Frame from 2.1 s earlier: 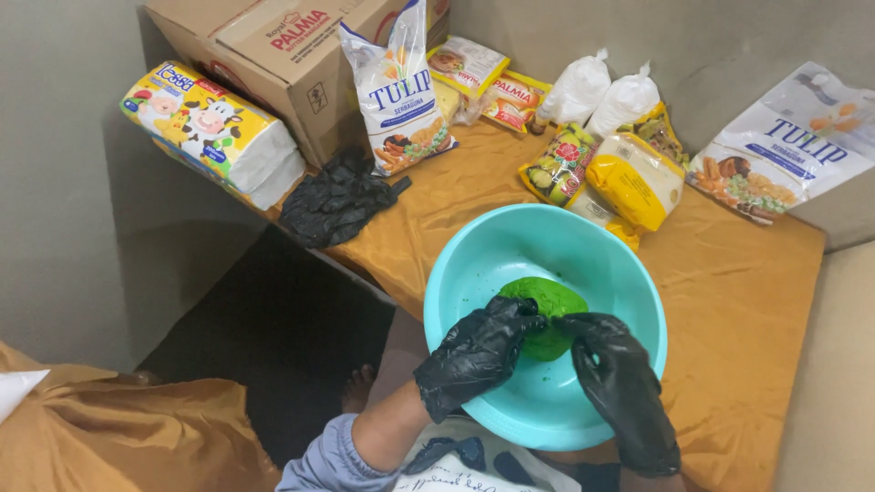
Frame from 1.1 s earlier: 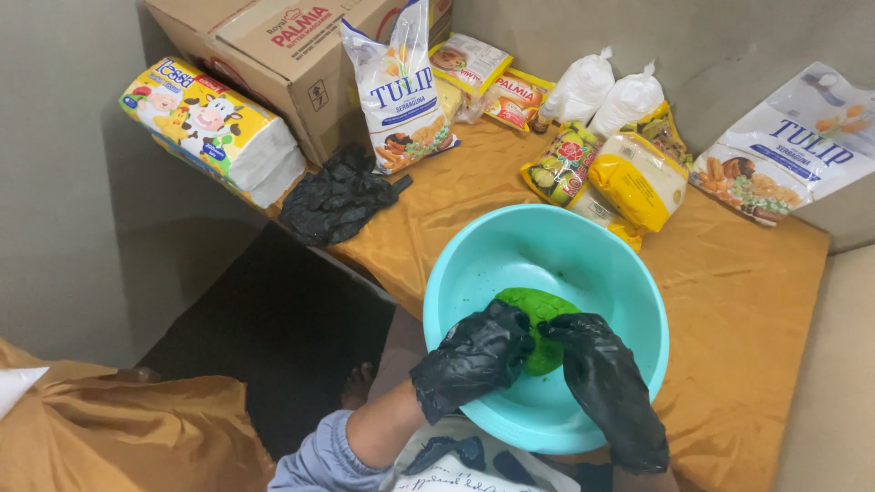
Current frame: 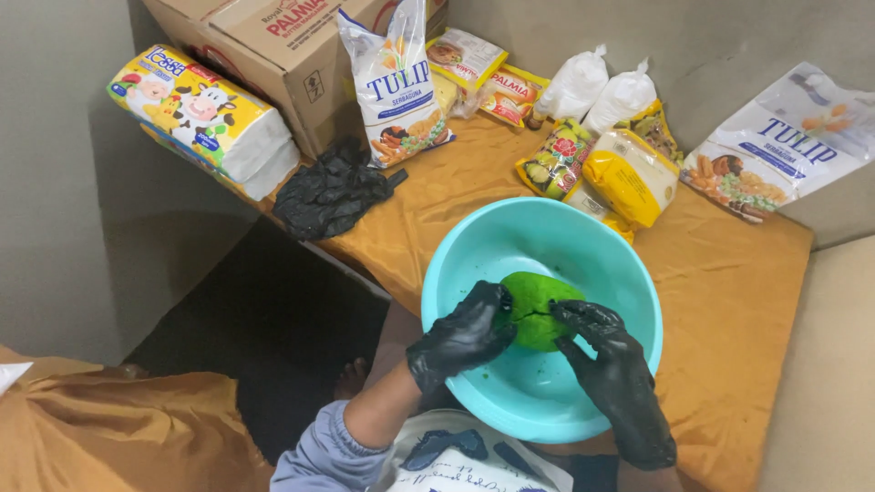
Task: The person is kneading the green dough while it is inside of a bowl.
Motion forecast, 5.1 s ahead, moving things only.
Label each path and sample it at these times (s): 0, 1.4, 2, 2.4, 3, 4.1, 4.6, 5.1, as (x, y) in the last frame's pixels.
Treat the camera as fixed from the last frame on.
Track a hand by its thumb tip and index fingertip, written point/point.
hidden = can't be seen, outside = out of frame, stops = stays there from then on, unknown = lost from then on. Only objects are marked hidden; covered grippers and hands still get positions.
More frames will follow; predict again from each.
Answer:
green dough ball: (541, 310) (533, 318) (529, 314) (531, 318) (555, 303) (535, 322) (534, 323) (532, 333)
left hand: (514, 315)/(510, 294) (504, 333)/(521, 326) (507, 328)/(527, 328) (505, 302)/(508, 284) (518, 285)/(533, 261) (517, 329)/(529, 326) (523, 331)/(519, 301) (511, 311)/(505, 286)
right hand: (565, 338)/(564, 311) (570, 337)/(546, 324) (568, 350)/(554, 354) (576, 336)/(549, 315) (604, 346)/(601, 304) (571, 342)/(554, 345) (577, 336)/(553, 322) (574, 325)/(559, 308)

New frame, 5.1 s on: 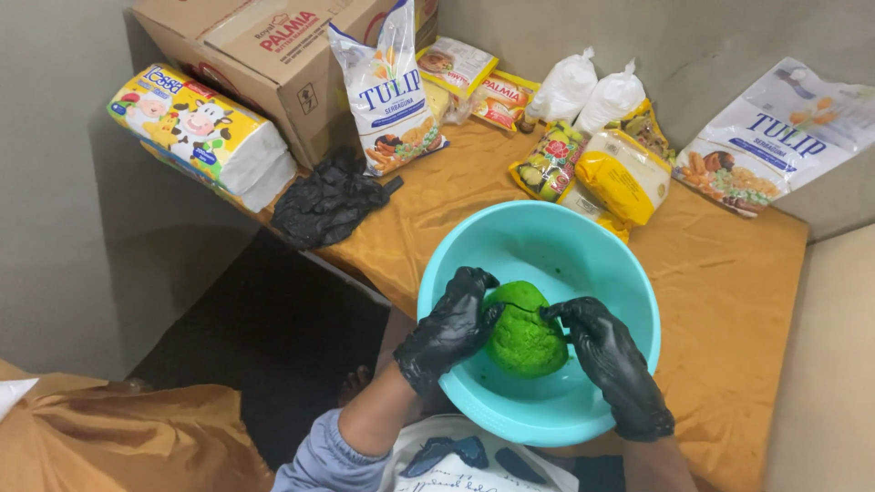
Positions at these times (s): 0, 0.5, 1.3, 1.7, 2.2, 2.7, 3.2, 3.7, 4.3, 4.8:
green dough ball: (525, 329) (533, 293) (525, 297) (528, 307) (525, 316) (522, 317) (550, 291) (539, 305) (529, 315) (528, 326)
left hand: (503, 308)/(497, 284) (517, 307)/(531, 264) (515, 319)/(537, 307) (505, 314)/(523, 309) (506, 317)/(523, 302) (509, 310)/(501, 268) (521, 287)/(532, 265) (516, 328)/(541, 309) (513, 329)/(522, 313) (514, 310)/(531, 290)
right hand: (566, 319)/(551, 304) (587, 324)/(567, 289) (573, 335)/(558, 335) (578, 331)/(555, 310) (566, 340)/(536, 316) (575, 334)/(564, 290) (587, 338)/(584, 307) (575, 345)/(556, 325) (570, 341)/(551, 340) (570, 341)/(544, 335)

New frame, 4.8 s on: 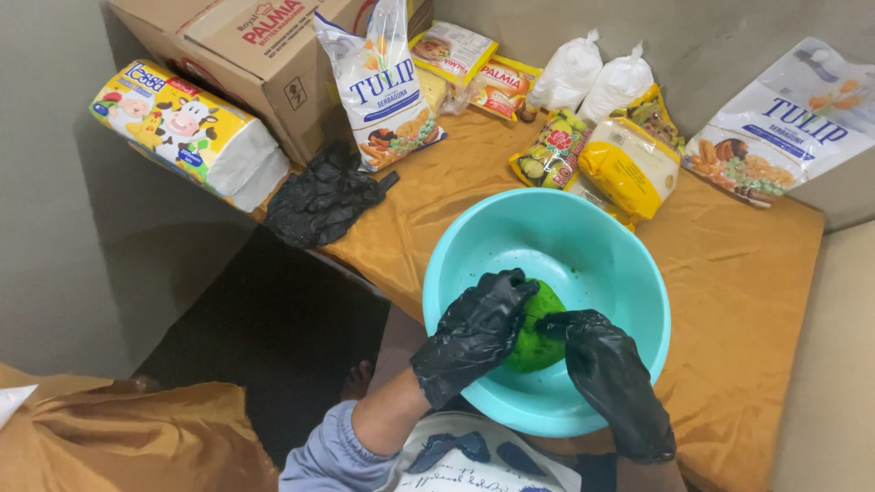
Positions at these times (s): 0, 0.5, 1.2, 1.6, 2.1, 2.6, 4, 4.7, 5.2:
green dough ball: (532, 325) (528, 328) (547, 320) (540, 317) (537, 329) (533, 333) (541, 303) (538, 298) (557, 306)
left hand: (517, 309)/(535, 289) (519, 309)/(517, 280) (536, 319)/(535, 297) (519, 344)/(530, 336) (519, 347)/(526, 329) (509, 327)/(503, 279) (512, 317)/(542, 301) (506, 291)/(519, 283) (543, 317)/(551, 289)
right hand: (576, 340)/(549, 335) (569, 331)/(556, 295) (584, 341)/(570, 315) (587, 337)/(564, 317) (574, 342)/(556, 314) (566, 334)/(560, 296) (580, 332)/(556, 313) (573, 340)/(539, 320) (585, 303)/(580, 253)

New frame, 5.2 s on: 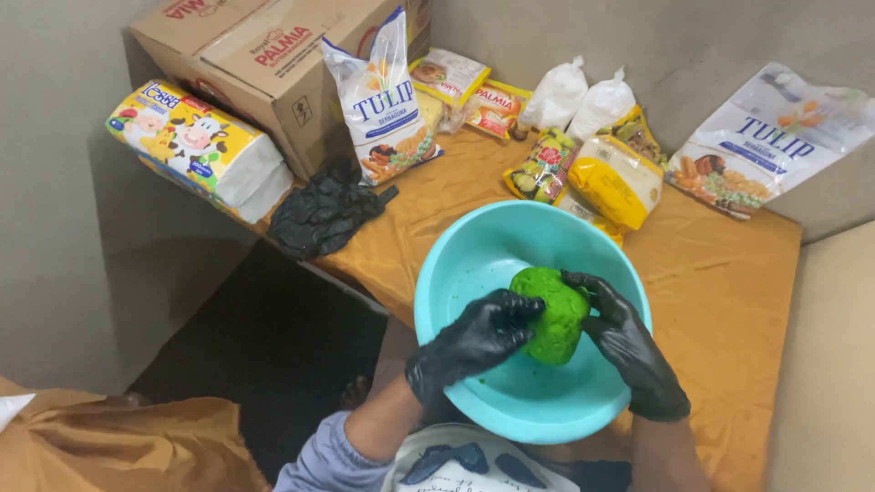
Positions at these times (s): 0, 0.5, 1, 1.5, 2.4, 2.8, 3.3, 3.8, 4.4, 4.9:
green dough ball: (550, 314) (515, 315) (523, 323) (522, 321) (531, 309) (527, 319) (534, 328) (544, 332) (518, 283) (554, 361)
turquoise plastic bowl: (533, 321) (533, 321) (533, 321) (533, 321) (533, 321) (533, 321) (533, 321) (557, 325) (561, 321) (556, 329)
left hand: (535, 325)/(543, 298) (493, 322)/(496, 286) (505, 335)/(521, 301) (505, 325)/(504, 305) (502, 327)/(508, 293) (510, 339)/(526, 315) (516, 338)/(534, 315) (470, 305)/(451, 251) (469, 310)/(462, 246) (469, 305)/(466, 253)
right hand: (576, 311)/(570, 264) (571, 327)/(539, 303) (563, 329)/(551, 345) (548, 363)/(525, 359) (579, 337)/(558, 315) (569, 346)/(548, 331) (562, 344)/(552, 323) (539, 379)/(560, 287) (497, 273)/(512, 234) (541, 368)/(530, 316)

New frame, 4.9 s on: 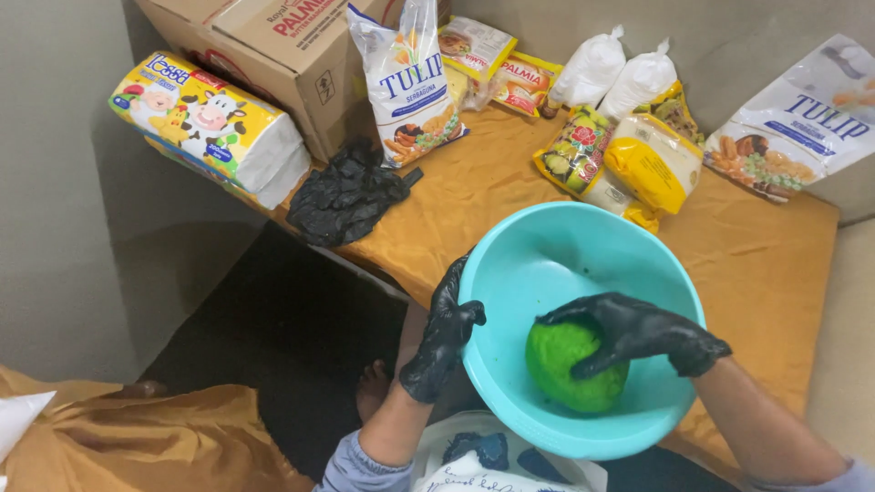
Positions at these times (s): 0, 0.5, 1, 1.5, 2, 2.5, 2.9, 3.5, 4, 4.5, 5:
green dough ball: (577, 362) (534, 297) (606, 309) (525, 329) (562, 300) (517, 333) (588, 326) (620, 311) (536, 335) (586, 271) (520, 283)
turquoise plastic bowl: (581, 329) (590, 324) (582, 317) (591, 322) (593, 323) (586, 318) (583, 329) (597, 317) (602, 320) (593, 309) (587, 309)
left hand: (486, 301)/(482, 245) (493, 305)/(492, 237) (493, 303)/(484, 251) (500, 276)/(485, 253) (497, 290)/(485, 235) (487, 290)/(480, 222) (494, 285)/(501, 236) (501, 288)/(499, 238) (515, 270)/(503, 237) (504, 269)/(494, 221) (497, 269)/(486, 225)
right hand: (565, 371)/(550, 312) (530, 347)/(501, 278) (603, 338)/(603, 267) (512, 338)/(520, 283) (568, 361)/(557, 258) (534, 383)/(499, 311) (601, 369)/(559, 301) (631, 348)/(618, 275) (530, 375)/(540, 294) (616, 281)/(621, 220) (506, 301)/(500, 247)

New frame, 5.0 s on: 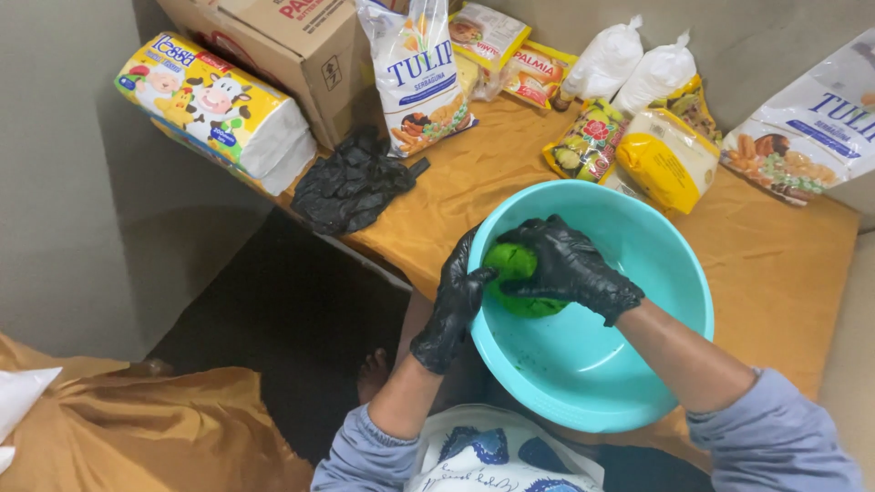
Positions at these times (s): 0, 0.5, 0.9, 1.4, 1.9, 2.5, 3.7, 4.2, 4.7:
green dough ball: (524, 277) (595, 344) (551, 269) (605, 283) (522, 314) (589, 263) (568, 281) (603, 283) (526, 294)
left hand: (500, 262)/(490, 217) (496, 278)/(493, 225) (498, 280)/(502, 221) (492, 279)/(490, 222) (505, 254)/(492, 226) (499, 264)/(488, 216) (508, 273)/(505, 218) (501, 276)/(495, 224) (502, 262)/(490, 222)
right hand: (508, 295)/(504, 240) (603, 351)/(583, 301) (555, 323)/(540, 250) (619, 329)/(607, 265) (509, 327)/(528, 271) (591, 327)/(597, 228) (563, 323)/(541, 243) (602, 312)/(593, 243) (517, 302)/(536, 240)

